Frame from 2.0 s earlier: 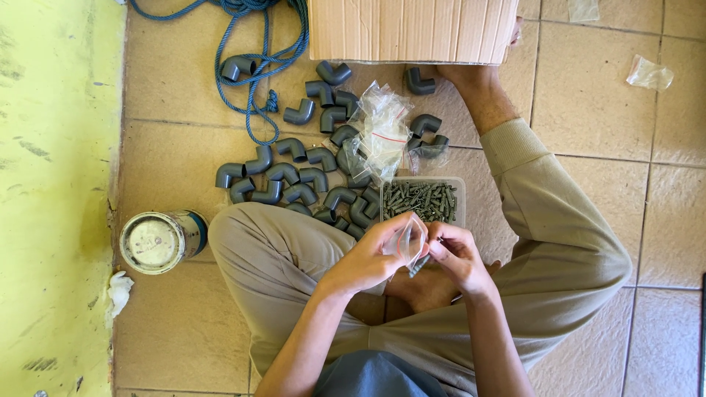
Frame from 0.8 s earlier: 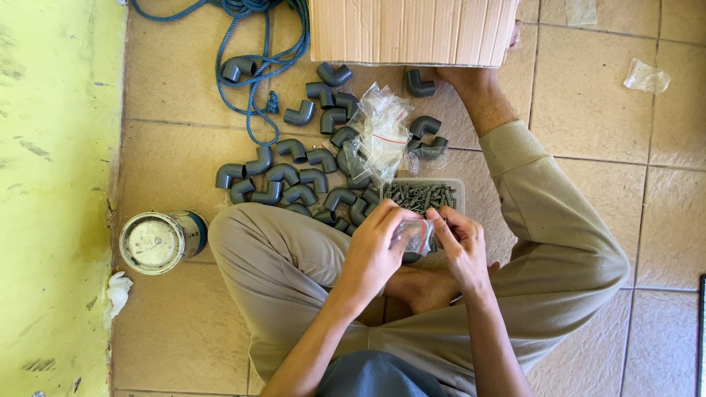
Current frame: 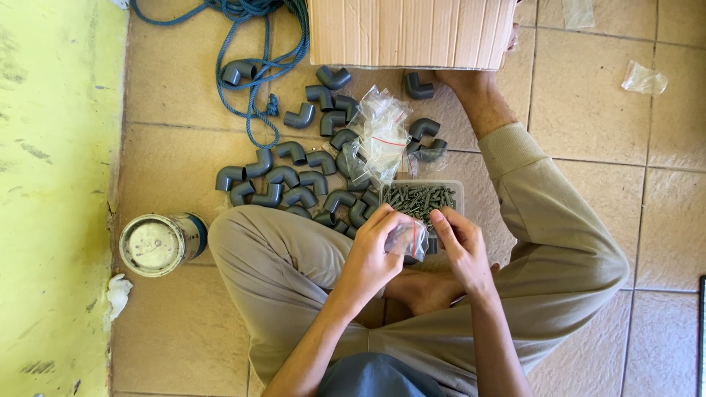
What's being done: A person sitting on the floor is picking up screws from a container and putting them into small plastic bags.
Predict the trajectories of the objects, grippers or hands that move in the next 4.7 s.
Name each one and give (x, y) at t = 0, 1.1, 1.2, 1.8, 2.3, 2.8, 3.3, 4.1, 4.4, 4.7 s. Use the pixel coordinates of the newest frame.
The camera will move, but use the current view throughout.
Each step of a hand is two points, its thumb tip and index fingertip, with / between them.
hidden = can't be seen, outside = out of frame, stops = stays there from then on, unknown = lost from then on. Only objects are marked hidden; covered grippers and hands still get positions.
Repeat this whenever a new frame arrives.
small clear zip bag: (407, 239) (385, 230) (382, 230) (387, 230) (402, 235) (405, 244) (406, 244) (405, 248) (408, 238) (413, 229)
left hand: (416, 233)/(416, 227) (413, 233)/(414, 242) (411, 230)/(409, 240) (413, 232)/(413, 234) (400, 243)/(399, 230) (410, 254)/(411, 233) (423, 244)/(412, 238) (413, 258)/(413, 240) (414, 251)/(409, 226) (429, 256)/(416, 211)
right hand: (434, 212)/(438, 246) (449, 229)/(442, 230) (451, 225)/(444, 226) (429, 231)/(426, 226) (441, 230)/(436, 232) (430, 244)/(423, 245) (434, 250)/(442, 247) (410, 256)/(411, 248) (436, 251)/(410, 250) (431, 237)/(435, 236)

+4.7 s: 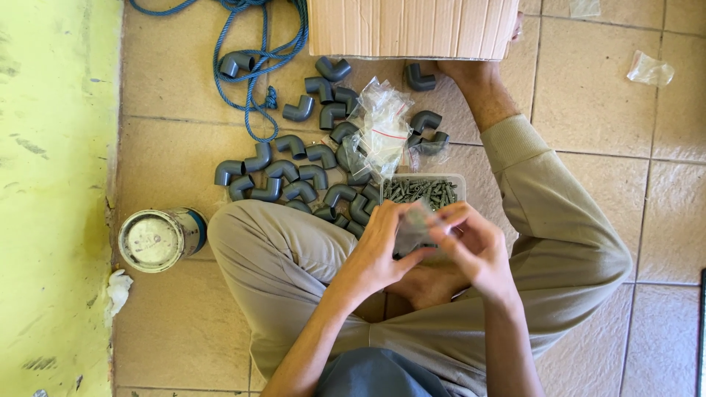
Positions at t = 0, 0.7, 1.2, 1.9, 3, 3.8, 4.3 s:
small clear zip bag: (415, 227) (432, 222) (399, 226) (410, 225) (390, 218) (380, 229) (375, 217)
left hand: (430, 254)/(417, 208) (393, 220)/(402, 201) (419, 245)/(402, 189) (411, 232)/(413, 228) (389, 222)/(394, 218) (393, 244)/(394, 216) (382, 222)/(384, 203)
right hand: (433, 235)/(437, 234) (448, 221)/(453, 226) (414, 226)/(410, 234) (412, 231)/(417, 211) (397, 220)/(389, 194) (391, 224)/(380, 200) (396, 213)/(390, 188)

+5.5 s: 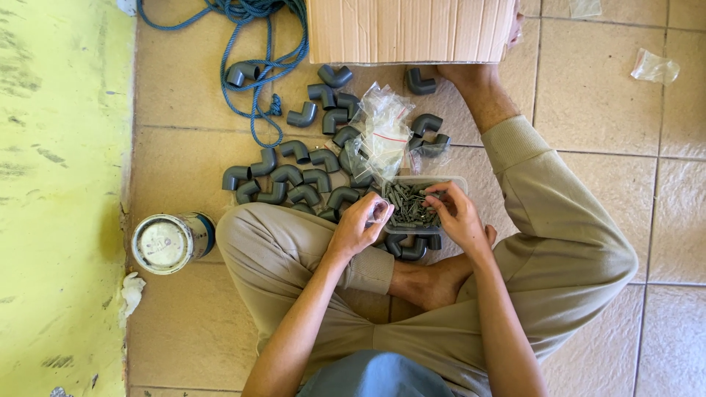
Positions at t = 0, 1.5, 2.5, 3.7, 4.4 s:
silver screw: hidden hidden hidden (425, 205) (407, 212)
left hand: (390, 214)/(386, 214) (392, 217)/(402, 204) (397, 218)/(390, 207) (396, 215)/(398, 208) (396, 218)/(400, 207)
right hand: (431, 197)/(428, 187) (403, 215)/(408, 200) (407, 210)/(405, 201) (417, 211)/(425, 205) (407, 218)/(410, 212)

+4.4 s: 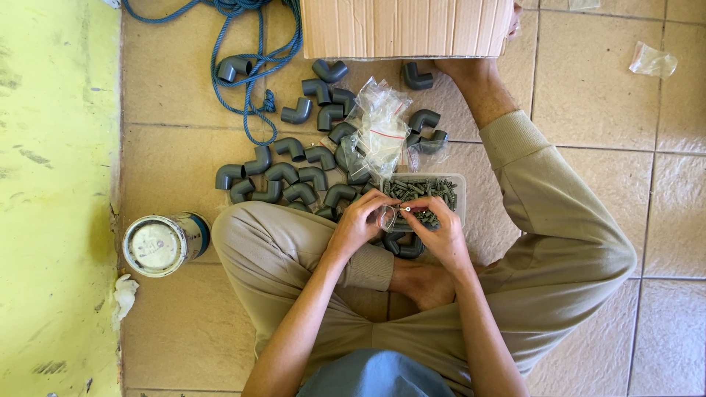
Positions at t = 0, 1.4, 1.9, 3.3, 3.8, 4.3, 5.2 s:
right hand: (405, 215)/(408, 209) (395, 213)/(401, 197) (400, 208)/(402, 204) (399, 207)/(393, 205) (394, 205)/(405, 201) (401, 207)/(398, 190) (434, 216)/(435, 196)

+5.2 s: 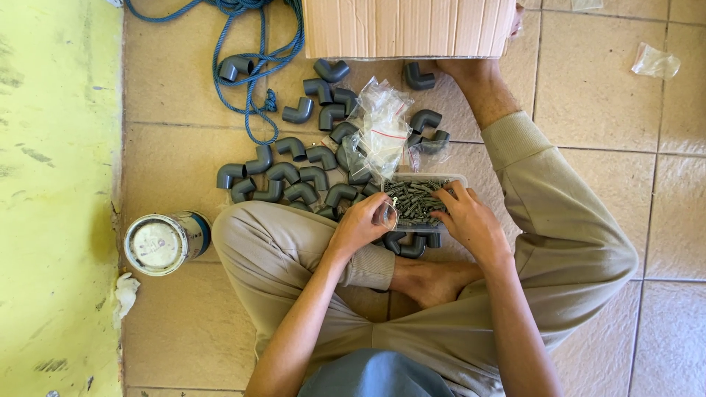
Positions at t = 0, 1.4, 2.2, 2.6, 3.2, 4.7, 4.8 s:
left hand: (395, 220)/(389, 207) (395, 218)/(389, 207) (394, 218)/(388, 208) (396, 220)/(389, 209) (394, 219)/(393, 208) (385, 208)/(397, 206) (384, 209)/(395, 207)
right hand: (435, 216)/(437, 196) (417, 222)/(429, 186) (436, 204)/(436, 189) (444, 206)/(432, 189) (415, 218)/(415, 207) (398, 211)/(399, 216) (395, 210)/(397, 212)

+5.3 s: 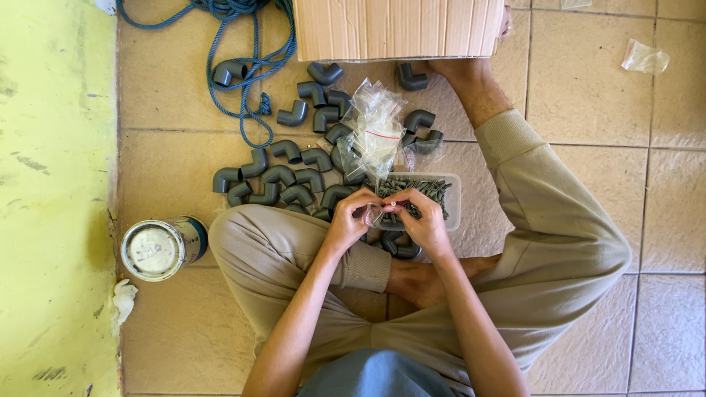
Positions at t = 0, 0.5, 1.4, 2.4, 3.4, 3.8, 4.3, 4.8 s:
left hand: (381, 209)/(384, 206) (380, 210)/(385, 207) (386, 205)/(389, 195) (387, 220)/(390, 213) (351, 198)/(366, 204) (380, 203)/(383, 185) (389, 210)/(390, 204) (387, 204)/(388, 199)
right hand: (388, 206)/(388, 202) (382, 207)/(391, 204) (393, 211)/(396, 204) (398, 208)/(404, 198) (404, 205)/(408, 196) (405, 205)/(400, 198) (399, 206)/(400, 199) (405, 199)/(404, 195)

